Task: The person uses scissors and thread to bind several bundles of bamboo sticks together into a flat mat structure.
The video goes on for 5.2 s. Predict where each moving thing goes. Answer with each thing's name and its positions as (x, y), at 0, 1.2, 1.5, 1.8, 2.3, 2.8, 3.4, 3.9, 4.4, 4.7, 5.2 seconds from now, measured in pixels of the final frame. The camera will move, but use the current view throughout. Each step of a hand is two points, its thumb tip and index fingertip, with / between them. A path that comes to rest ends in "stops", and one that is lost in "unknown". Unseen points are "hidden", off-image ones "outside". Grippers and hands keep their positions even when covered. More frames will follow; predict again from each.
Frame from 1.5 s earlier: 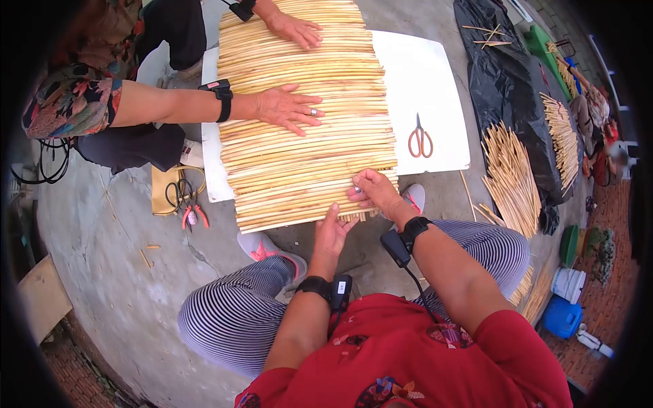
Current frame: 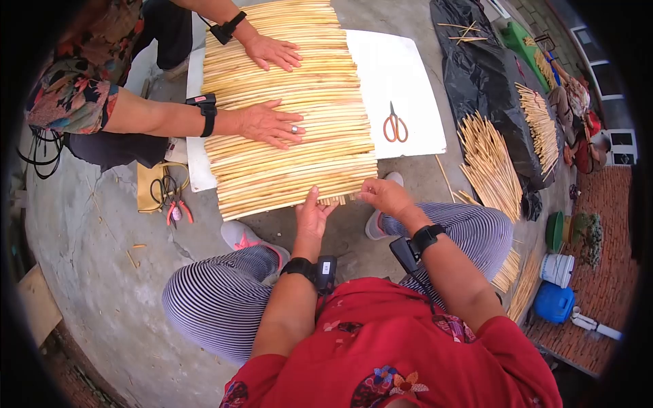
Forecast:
bamboo stick mat: (286, 110) (287, 116) (286, 118) (286, 119) (285, 122) (283, 122) (279, 119) stops
right hand: (361, 195)/(368, 194) (360, 185)/(360, 185) (356, 184)/(352, 184) (355, 182)/(353, 184) (350, 176)/(353, 178) (350, 176)/(353, 177) (351, 183)/(351, 181) (350, 181)/(350, 181) (346, 182)/(348, 183) (345, 184)/(347, 184) (338, 191)/(338, 190)

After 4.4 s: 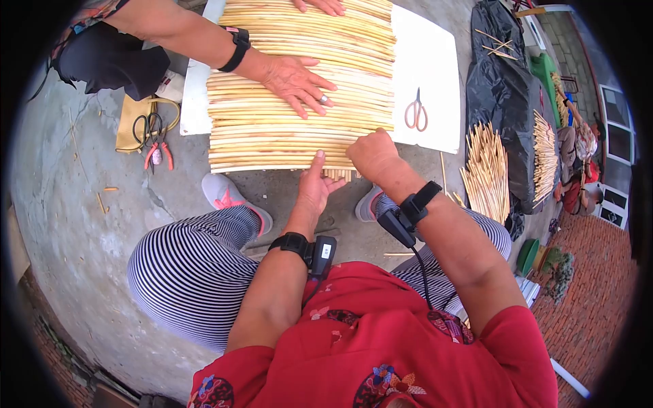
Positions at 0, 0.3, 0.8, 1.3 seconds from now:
bamboo stick mat: (301, 71) (300, 71) (301, 71) (315, 68)
right hand: (362, 158)/(363, 159) (360, 160)/(361, 160) (349, 166)/(349, 164) (346, 168)/(347, 158)

